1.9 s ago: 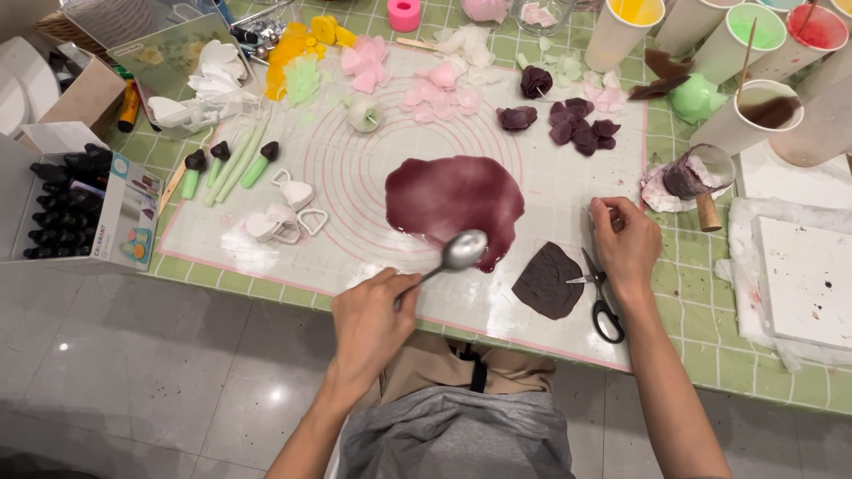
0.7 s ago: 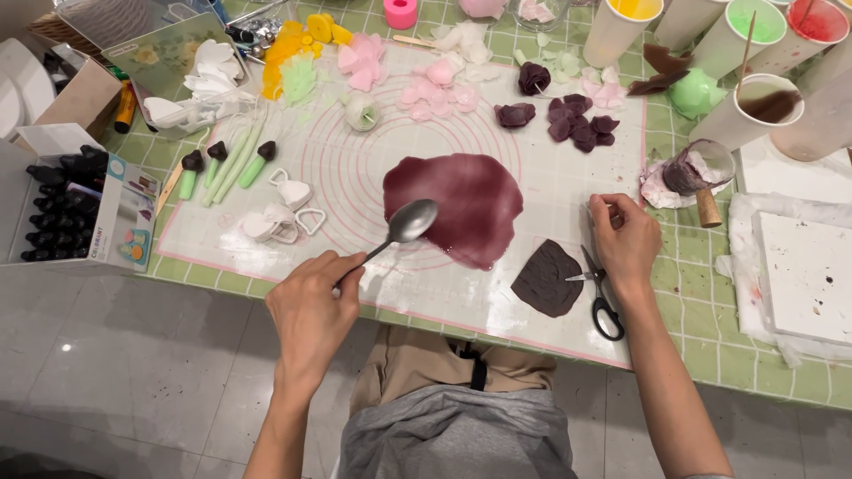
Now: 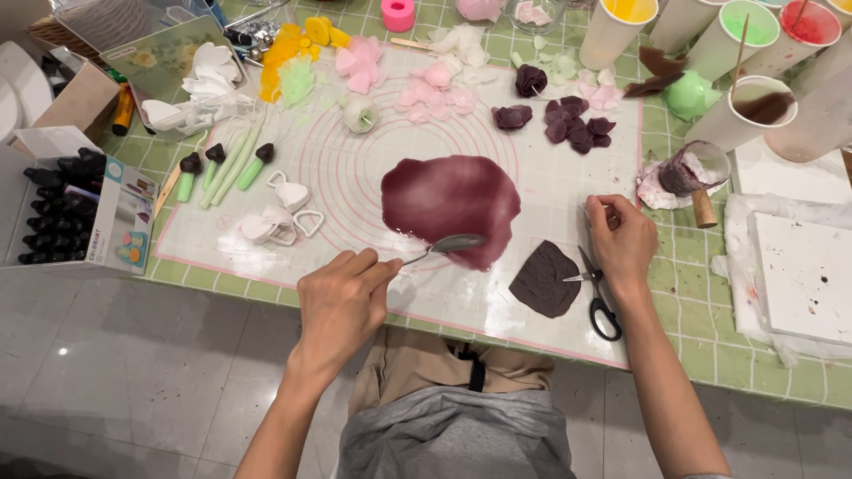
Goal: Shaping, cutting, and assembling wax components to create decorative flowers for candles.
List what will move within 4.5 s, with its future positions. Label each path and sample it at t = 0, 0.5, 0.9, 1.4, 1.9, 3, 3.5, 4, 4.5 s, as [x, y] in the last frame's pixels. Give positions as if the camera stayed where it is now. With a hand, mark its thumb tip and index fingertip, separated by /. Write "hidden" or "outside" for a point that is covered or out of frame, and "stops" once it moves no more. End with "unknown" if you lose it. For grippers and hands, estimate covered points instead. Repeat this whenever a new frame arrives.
metal spoon: [434, 249] [483, 213] [487, 212] [485, 209] [485, 194] [483, 194] [504, 188] [628, 192] [707, 213]
left hand: [387, 272]/[394, 266] [447, 224]/[450, 217] [445, 227]/[450, 218] [433, 235]/[453, 218] [435, 227]/[455, 208] [438, 220]/[441, 208] [464, 206]/[464, 208] [594, 232]/[606, 227] [701, 249]/[694, 240]
right hand: [591, 199]/[595, 203] [591, 200]/[595, 203] [591, 200]/[594, 204] [590, 200]/[594, 204] [590, 200]/[594, 204] [702, 217]/[733, 212] [717, 215]/[733, 209] [729, 209]/[744, 201] [770, 220]/[783, 207]

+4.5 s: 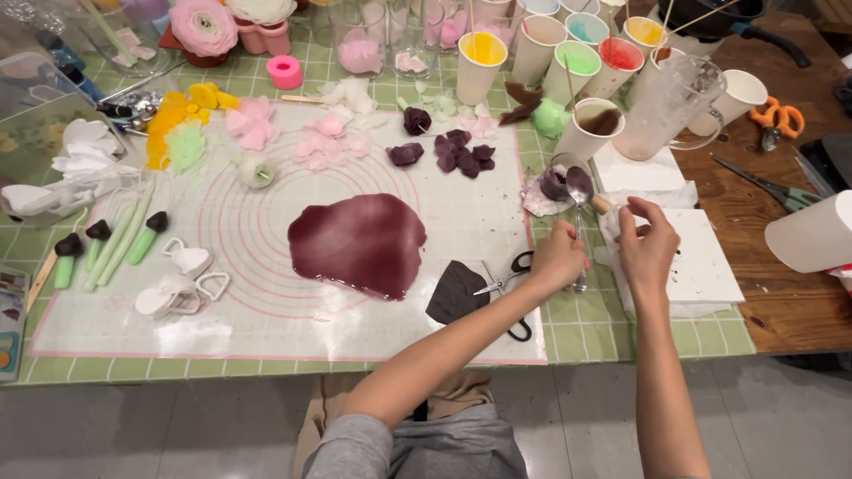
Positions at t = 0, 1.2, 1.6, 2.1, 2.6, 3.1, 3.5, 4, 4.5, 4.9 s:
black-handled scissors: [506, 286] [507, 290] [504, 291] [526, 293] [517, 283] [487, 286] [487, 286] [487, 286] [487, 286] [499, 287]
pale green wax stem with wick: [126, 237] [126, 237] [126, 237] [126, 237] [107, 236] [451, 253] [482, 272] [476, 268] [466, 282] [445, 261]
left hand: [582, 243]/[576, 236] [452, 289]/[444, 279] [447, 285]/[442, 261] [110, 267]/[105, 253] [94, 264]/[89, 262] [411, 288]/[422, 285] [439, 304]/[453, 306] [433, 302]/[445, 298] [426, 297]/[448, 292] [432, 279]/[451, 279]
right hand: [622, 210]/[629, 199] [514, 311]/[527, 266] [517, 324]/[525, 270] [544, 310]/[552, 294] [529, 296]/[537, 277] [474, 248]/[458, 218] [503, 249]/[489, 251] [508, 249]/[494, 248] [501, 255]/[492, 256] [512, 292]/[517, 269]

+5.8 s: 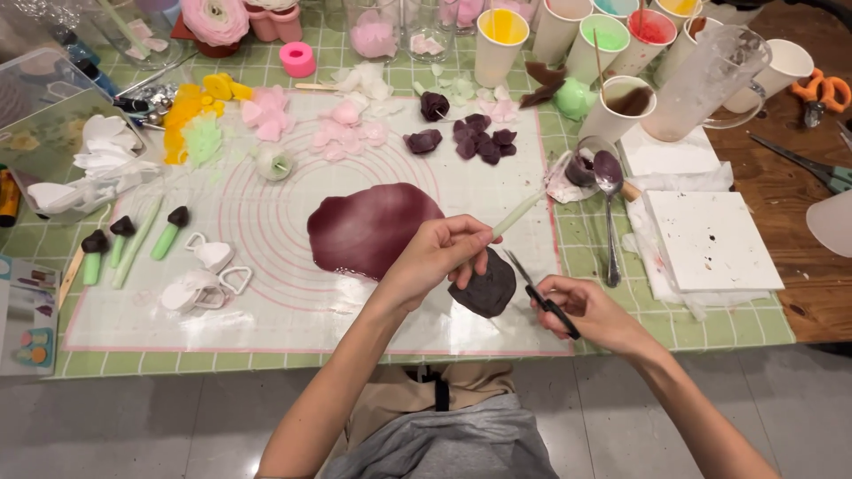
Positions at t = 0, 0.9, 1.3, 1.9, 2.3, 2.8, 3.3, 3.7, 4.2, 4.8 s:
black-handled scissors: [539, 295] [570, 287] [613, 249] [604, 278] [587, 282] [596, 292] [592, 294] [608, 290] [627, 289] [676, 264]
pale green wax stem with wick: [506, 224] [497, 227] [515, 249] [538, 254] [547, 250] [557, 256] [558, 252] [576, 250] [572, 260] [568, 273]
left hand: [485, 237]/[498, 245] [490, 239]/[481, 229] [507, 265]/[499, 252] [557, 266]/[571, 259] [562, 247]/[566, 254] [580, 258]/[578, 261] [581, 258]/[578, 263] [598, 258]/[591, 257] [620, 260]/[611, 261] [642, 207]/[651, 227]
right hand: [540, 322]/[536, 311] [581, 303]/[561, 321] [667, 264]/[588, 297] [625, 306]/[591, 325] [586, 296]/[584, 328] [617, 312]/[582, 335] [590, 303]/[590, 332] [611, 293]/[601, 330] [633, 287]/[624, 329] [625, 271]/[613, 259]

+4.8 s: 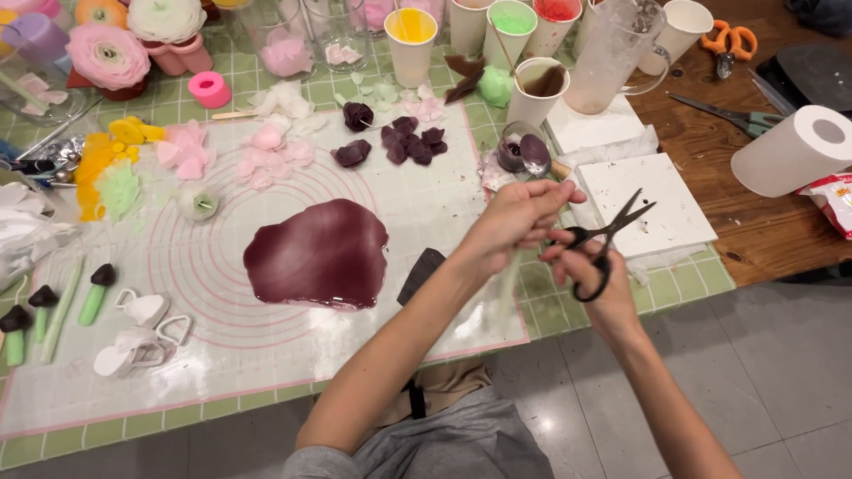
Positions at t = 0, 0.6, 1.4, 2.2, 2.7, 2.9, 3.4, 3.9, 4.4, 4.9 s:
black-handled scissors: [606, 236] [612, 231] [528, 267] [524, 262] [525, 264] [526, 269] [532, 277] stops
pale green wax stem with wick: [513, 259] [555, 249] [520, 211] [519, 219] [518, 221] [520, 221] [521, 226] [530, 226] [536, 242] [530, 237]
left hand: [567, 184]/[580, 202] [543, 201]/[553, 208] [479, 236]/[482, 233] [482, 241]/[484, 237] [481, 241]/[482, 239] [482, 242]/[483, 241] [487, 247]/[488, 248] [507, 243]/[500, 242] [510, 259]/[505, 253] [506, 251]/[501, 246]
right hand: [563, 249]/[553, 238] [568, 236]/[561, 230] [511, 276]/[526, 287] [510, 273]/[525, 285] [509, 276]/[531, 292] [512, 281]/[538, 302] [517, 296]/[554, 321] [528, 291]/[551, 319] [523, 296]/[537, 313] [524, 288]/[546, 320]

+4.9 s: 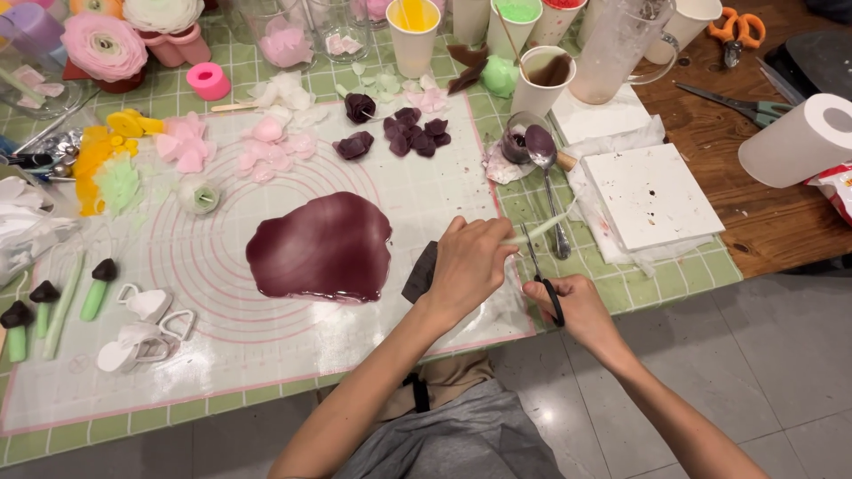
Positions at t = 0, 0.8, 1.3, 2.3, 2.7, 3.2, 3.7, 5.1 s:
black-handled scissors: [541, 278] [535, 278] [556, 264] [521, 270] [518, 273] [523, 276] [521, 277] [631, 226]
pale green wax stem with wick: [535, 233] [532, 235] [486, 210] [499, 237] [496, 236] [498, 236] [497, 240] [504, 242]
left hand: [510, 247]/[505, 242] [519, 248]/[513, 250] [477, 220]/[493, 202] [490, 245]/[495, 243] [485, 247]/[489, 245] [487, 247]/[494, 242] [486, 254]/[489, 242] [492, 249]/[495, 241]
right hand: [528, 284]/[551, 316] [528, 282]/[550, 319] [558, 259]/[547, 297] [508, 281]/[527, 292] [507, 284]/[536, 307] [516, 288]/[540, 312] [507, 293]/[527, 304] [516, 253]/[503, 217]

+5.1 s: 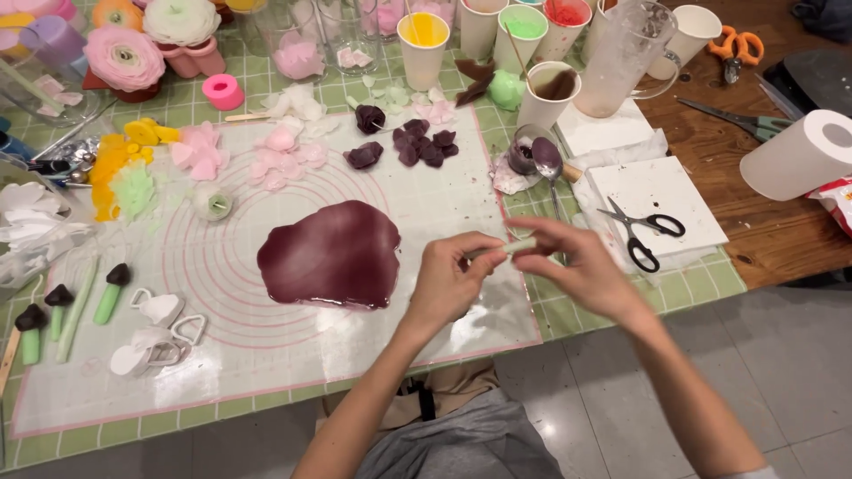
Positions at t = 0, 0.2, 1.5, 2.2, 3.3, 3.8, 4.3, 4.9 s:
pale green wax stem with wick: [511, 247] [503, 249] [516, 245] [490, 262] [378, 213] [396, 169] stops
left hand: [500, 254]/[503, 246] [499, 254]/[505, 248] [508, 251]/[508, 244] [484, 268]/[483, 259] [370, 219]/[382, 212] [386, 162]/[408, 161] [379, 157]/[404, 146] [383, 158]/[404, 149]
right hand: [523, 258]/[510, 224] [513, 250]/[504, 239] [533, 230]/[525, 229] [503, 258]/[493, 263] [555, 176]/[542, 164] [465, 126]/[477, 118] [517, 91]/[517, 90] [512, 96]/[511, 99]

